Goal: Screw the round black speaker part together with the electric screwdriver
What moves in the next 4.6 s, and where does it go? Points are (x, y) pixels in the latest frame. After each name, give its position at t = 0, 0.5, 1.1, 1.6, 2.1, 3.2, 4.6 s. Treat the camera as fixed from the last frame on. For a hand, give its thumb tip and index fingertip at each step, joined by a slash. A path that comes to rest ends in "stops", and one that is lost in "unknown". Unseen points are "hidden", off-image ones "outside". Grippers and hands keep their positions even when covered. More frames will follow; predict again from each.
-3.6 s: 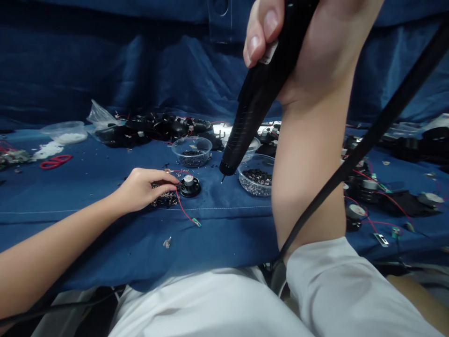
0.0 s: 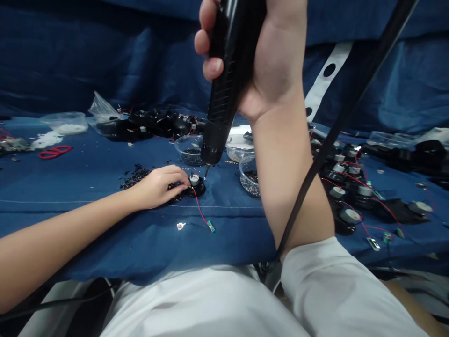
black electric screwdriver: (230, 66) (192, 82) (187, 86) (189, 95) (178, 120) (180, 126) (187, 123)
right hand: outside outside/(138, 34) (145, 12)/(142, 59) (153, 23)/(145, 66) (152, 94)/(149, 113) (158, 107)/(152, 119) (166, 103)/(162, 102)

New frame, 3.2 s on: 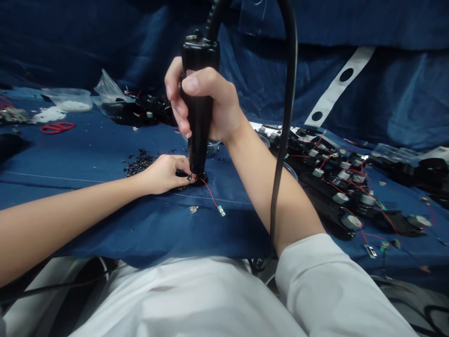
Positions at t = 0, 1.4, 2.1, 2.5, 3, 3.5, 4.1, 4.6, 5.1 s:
black electric screwdriver: (199, 108) (205, 107) (204, 107) (205, 104) (207, 100) (205, 105) stops
left hand: (196, 181)/(195, 181) (196, 178)/(193, 179) (197, 175)/(193, 178) stops
right hand: (180, 84)/(171, 96) (188, 81)/(182, 81) (184, 84)/(183, 85) (187, 73)/(181, 80) (188, 72)/(184, 79) (183, 66)/(182, 83) (183, 62)/(182, 82) (181, 64)/(182, 83) (180, 84)/(181, 87)

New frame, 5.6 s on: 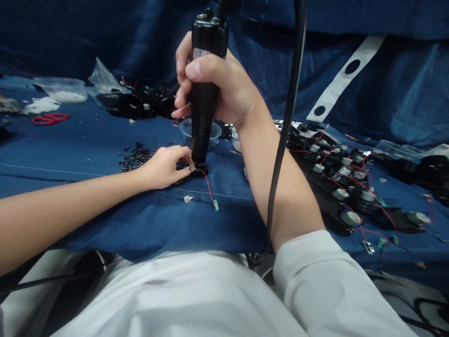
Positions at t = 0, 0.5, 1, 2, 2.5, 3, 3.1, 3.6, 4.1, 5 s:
black electric screwdriver: (204, 94) (207, 95) (207, 87) (202, 93) (205, 92) (206, 83) (205, 83) (194, 96) (189, 102) (196, 91)
right hand: (181, 67)/(182, 69) (189, 69)/(183, 64) (186, 50)/(176, 56) (179, 65)/(176, 68) (184, 66)/(177, 63) (182, 43)/(177, 53) (181, 44)/(176, 57) (180, 4)/(172, 50) (200, 56)/(164, 48) (175, 19)/(174, 50)

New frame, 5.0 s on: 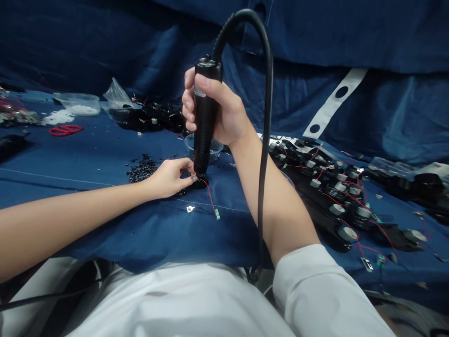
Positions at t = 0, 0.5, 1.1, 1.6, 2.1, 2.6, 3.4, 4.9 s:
black electric screwdriver: (205, 117) (205, 115) (205, 118) (206, 118) (236, 97) (220, 119) (223, 136) (236, 133)
left hand: (196, 178)/(195, 176) (196, 178)/(193, 178) (196, 180)/(195, 179) (196, 180)/(194, 177) (188, 176)/(193, 176) (190, 183)/(196, 183) (165, 170)/(167, 171) unknown
right hand: (192, 68)/(188, 86) (190, 57)/(188, 87) (182, 79)/(188, 90) (189, 88)/(186, 89) (231, 45)/(215, 55) (199, 92)/(199, 93) (209, 122)/(209, 114) (224, 117)/(232, 120)

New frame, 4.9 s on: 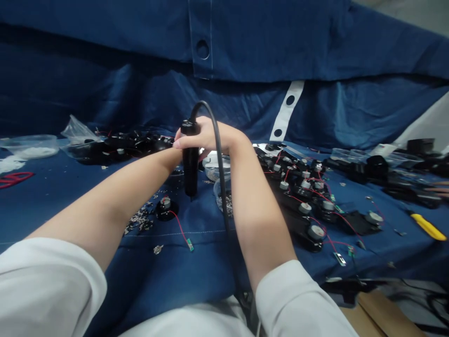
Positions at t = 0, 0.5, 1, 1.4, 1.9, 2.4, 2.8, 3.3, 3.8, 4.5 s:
black electric screwdriver: (190, 159) (188, 161) (176, 159) (174, 160) (173, 160) (181, 163) (179, 158) (163, 159) (152, 172) (177, 154)
flat black plastic bracket: hidden hidden (116, 216) (109, 215) (114, 201) (118, 216) (124, 215) (125, 186) (124, 190) (131, 221)
right hand: (174, 148)/(184, 148) (171, 150)/(177, 147) (156, 147)/(159, 141) (154, 149)/(159, 142) (154, 152)/(158, 147) (164, 156)/(161, 149) (160, 151)/(156, 140) (144, 150)/(135, 133) (131, 173)/(126, 164) (161, 149)/(160, 142)

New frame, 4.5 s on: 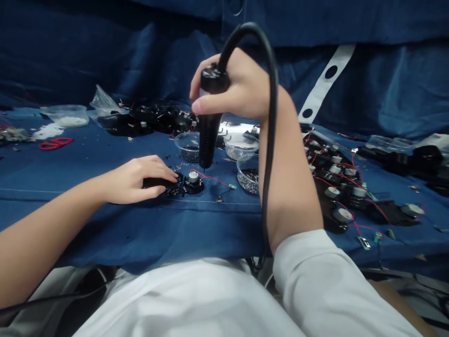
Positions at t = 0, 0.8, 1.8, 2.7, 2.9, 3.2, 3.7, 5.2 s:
black electric screwdriver: (210, 117) (221, 116) (209, 121) stops
flat black plastic bracket: (161, 183) (178, 178) (172, 185) (174, 184) (174, 185) (174, 183) (173, 181) (172, 184)
left hand: (165, 189)/(178, 184) (182, 183)/(193, 175) (173, 189)/(189, 182) (176, 190)/(193, 182) (177, 190)/(194, 184) (177, 189)/(195, 183) (172, 184)/(192, 178) (174, 188)/(194, 184)
right hand: (195, 110)/(194, 103) (206, 106)/(193, 97) (194, 113)/(187, 106) (197, 111)/(186, 106) (196, 111)/(186, 108) (197, 112)/(185, 109) stops

